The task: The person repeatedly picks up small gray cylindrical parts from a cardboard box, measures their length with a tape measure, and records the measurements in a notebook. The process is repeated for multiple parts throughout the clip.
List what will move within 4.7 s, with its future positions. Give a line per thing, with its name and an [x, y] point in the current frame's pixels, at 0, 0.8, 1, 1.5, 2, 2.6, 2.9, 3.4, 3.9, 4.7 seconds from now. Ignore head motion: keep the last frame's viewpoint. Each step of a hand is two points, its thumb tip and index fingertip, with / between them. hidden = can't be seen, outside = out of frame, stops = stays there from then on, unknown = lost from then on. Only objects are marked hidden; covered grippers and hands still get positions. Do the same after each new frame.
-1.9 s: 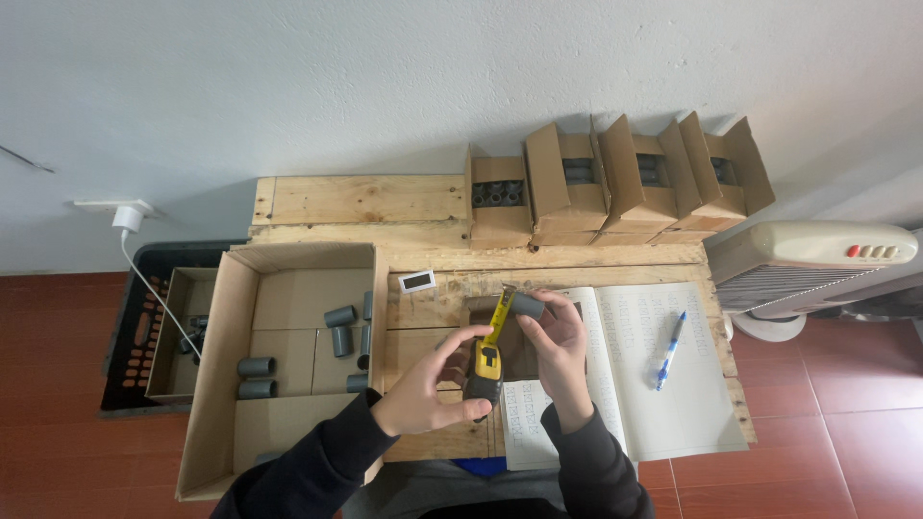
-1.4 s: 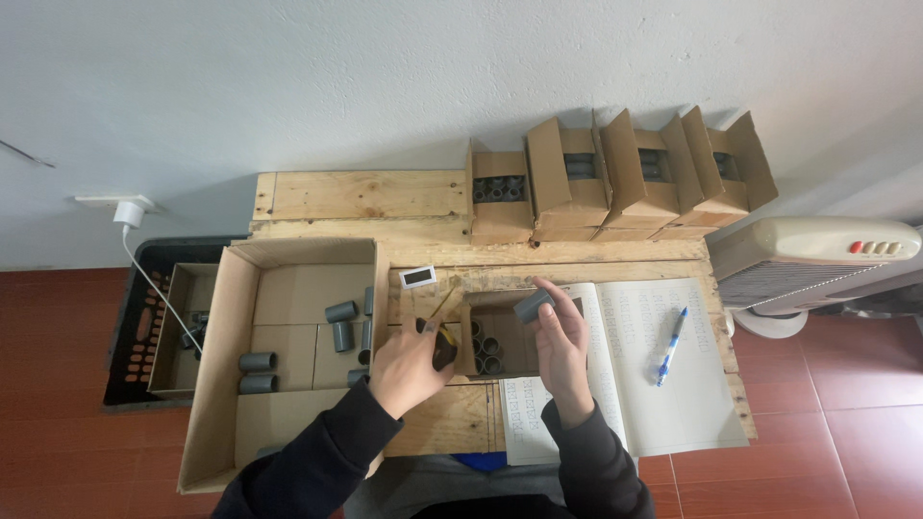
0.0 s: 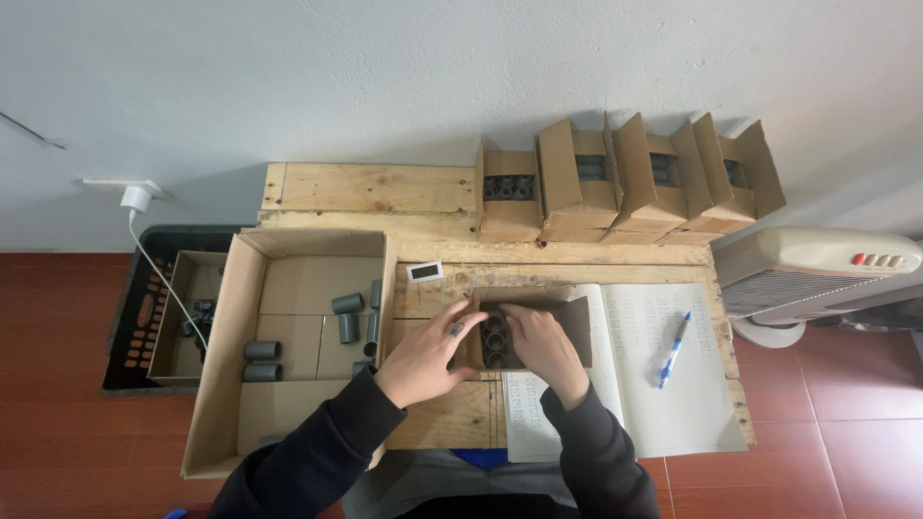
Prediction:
blue and white pen: [674, 350] [690, 350] [732, 348] [732, 350] [732, 350] [685, 354] stops
short gray plastic tube: [348, 303] [348, 303] [348, 303] [348, 303] [348, 303] [348, 303] [348, 303] hidden hidden [527, 302]
left hand: [480, 382]/[484, 315] [484, 378]/[488, 310] [485, 376]/[489, 309] [484, 374]/[485, 311] [482, 374]/[485, 310] [485, 375]/[486, 311] [483, 379]/[488, 314] [370, 288]/[371, 279] [347, 307]/[347, 296] [474, 344]/[457, 324]
right hand: [514, 318]/[500, 312] [695, 342]/[684, 325] [728, 349]/[734, 327] [704, 334]/[701, 342] [708, 338]/[703, 347] [691, 349]/[674, 338] [698, 350]/[680, 338] [648, 335]/[634, 322] [602, 335]/[586, 324] [517, 325]/[524, 301]

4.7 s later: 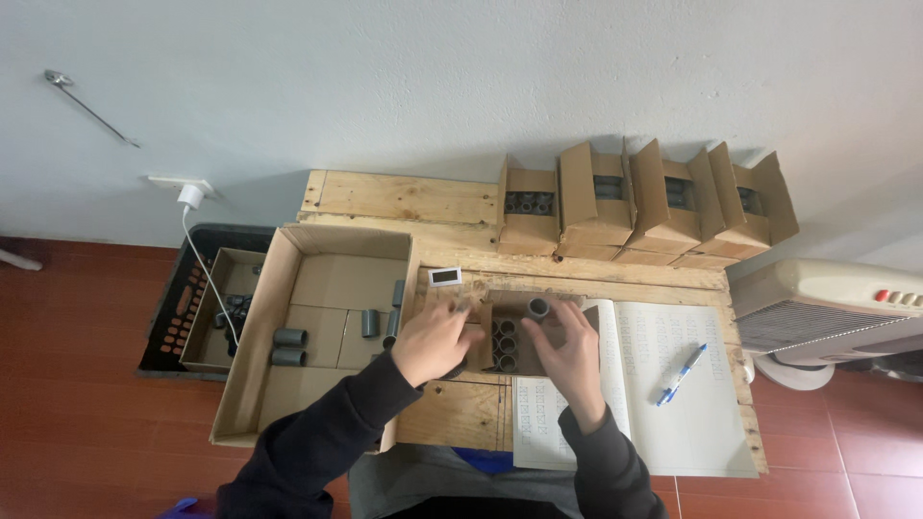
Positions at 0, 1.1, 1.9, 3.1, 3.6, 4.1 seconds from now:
yellow and black tape measure: [451, 360] [496, 359] [497, 363] stops
left hand: [484, 337]/[470, 319] [498, 367]/[520, 331] [501, 372]/[519, 335] [501, 373]/[520, 334] [504, 375]/[521, 327] [507, 380]/[523, 332]
right hand: [525, 321]/[534, 300] [542, 315]/[547, 290] stops

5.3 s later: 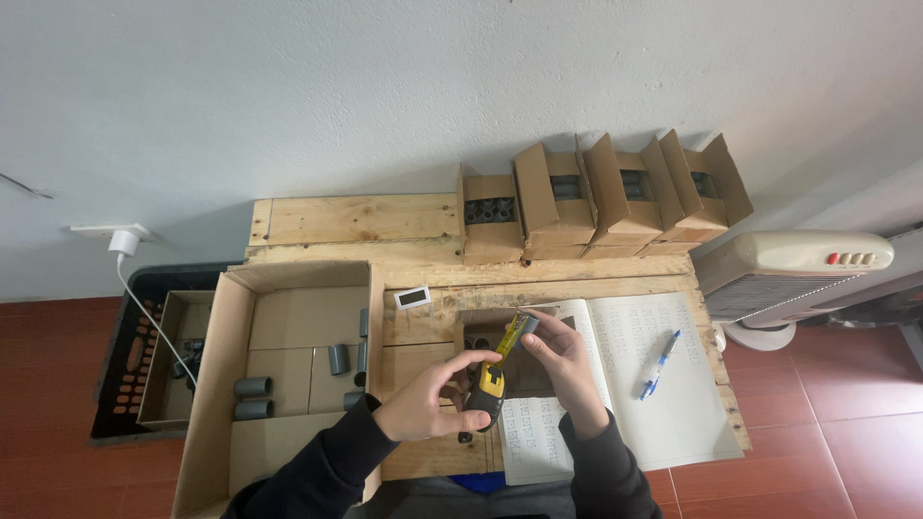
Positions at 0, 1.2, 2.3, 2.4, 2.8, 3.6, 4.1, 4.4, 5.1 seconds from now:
yellow and black tape measure: [486, 394] [487, 396] [487, 396] [487, 397] [487, 395] [486, 392] [485, 392] [485, 393] [430, 378]
left hand: [489, 419]/[503, 361] [490, 429]/[503, 366] [489, 429]/[504, 366] [489, 429]/[504, 366] [491, 428]/[499, 359] [492, 422]/[498, 356] [490, 421]/[498, 355] [490, 422]/[497, 356] [438, 402]/[422, 364]

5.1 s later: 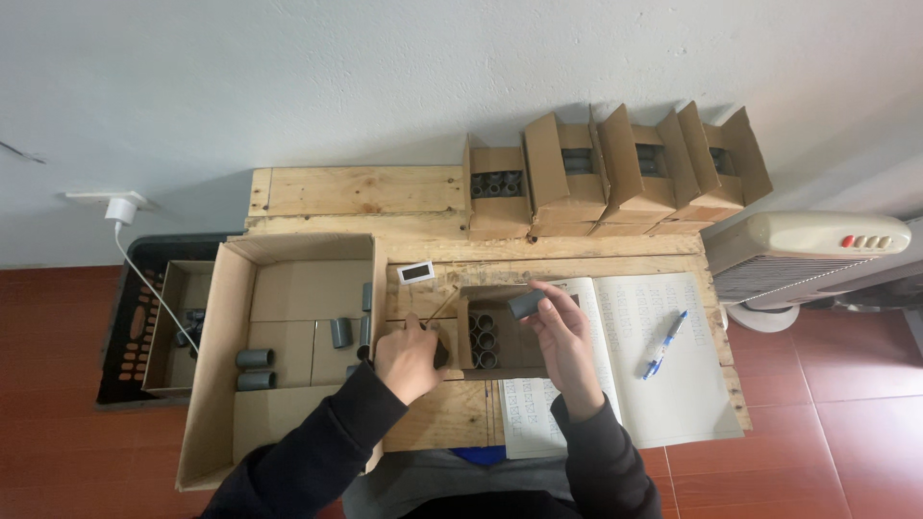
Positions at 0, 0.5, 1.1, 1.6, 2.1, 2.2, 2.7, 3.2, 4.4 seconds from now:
blue and white pen: [665, 345] [665, 345] [665, 345] [679, 345] [752, 348] [748, 344] [740, 342] [729, 353] [681, 348]
short gray plastic tube: [526, 303] [522, 341] [508, 358] stops
left hand: [444, 375]/[428, 338] [458, 392]/[472, 299] [462, 380]/[476, 318] [472, 381]/[470, 324] [470, 381]/[467, 323] [470, 380]/[469, 321] [469, 380]/[468, 322] [470, 380]/[467, 322] [343, 324]/[340, 303]
right hand: [543, 300]/[531, 280] [509, 354]/[510, 337] [559, 322]/[545, 313] [680, 326]/[677, 308] [721, 332]/[715, 326] [712, 328]/[706, 331] [706, 331]/[700, 337] [709, 331]/[707, 323] [639, 334]/[624, 326]

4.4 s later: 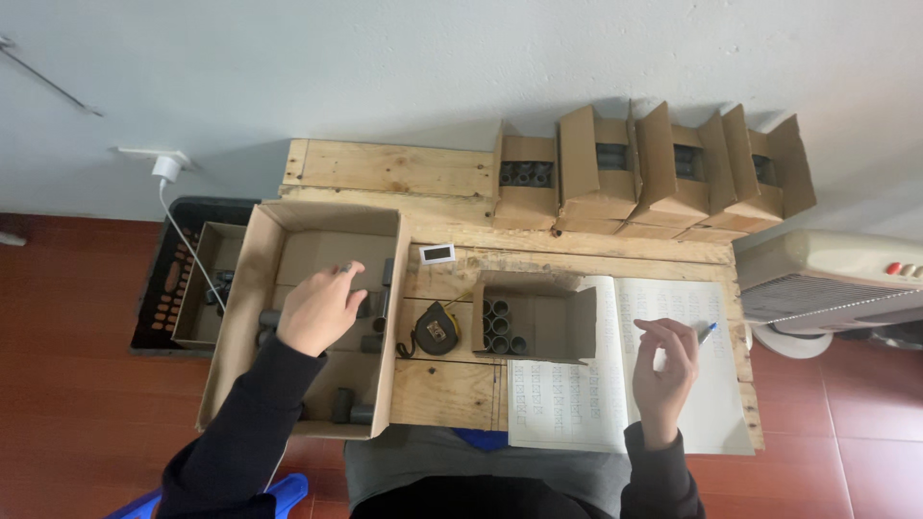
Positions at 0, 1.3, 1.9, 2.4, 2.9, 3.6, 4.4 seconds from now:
yellow and black tape measure: [436, 330] [447, 331] [450, 290] [486, 339] stops
short gray plastic tube: [362, 304] [542, 290] [542, 289] [537, 297] stops
left hand: [359, 292]/[359, 272] [458, 344]/[455, 299] [469, 306]/[447, 261] [492, 370]/[506, 319] [491, 372]/[505, 321] [491, 373]/[505, 321] [491, 369]/[505, 312]
right hand: [652, 335]/[638, 324] [543, 304]/[545, 284] [538, 296]/[547, 279] [531, 305]/[544, 282] [532, 306]/[541, 281] stops

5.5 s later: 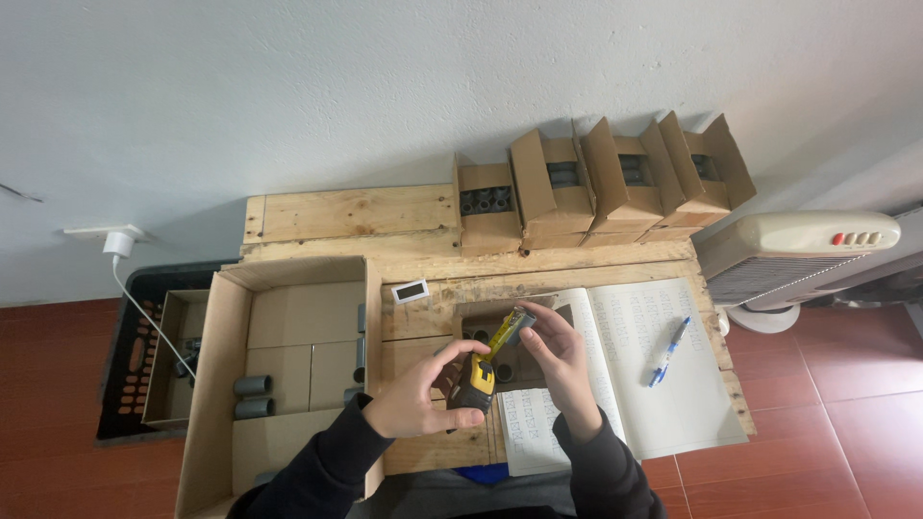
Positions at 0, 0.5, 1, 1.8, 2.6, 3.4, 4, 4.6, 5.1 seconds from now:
right hand: [521, 330]/[517, 304] [522, 330]/[519, 304] [536, 325]/[530, 298] [542, 323]/[518, 304] [540, 323]/[519, 304] [540, 323]/[529, 303] [528, 331]/[534, 310] [521, 338]/[530, 321] [521, 338]/[531, 322]

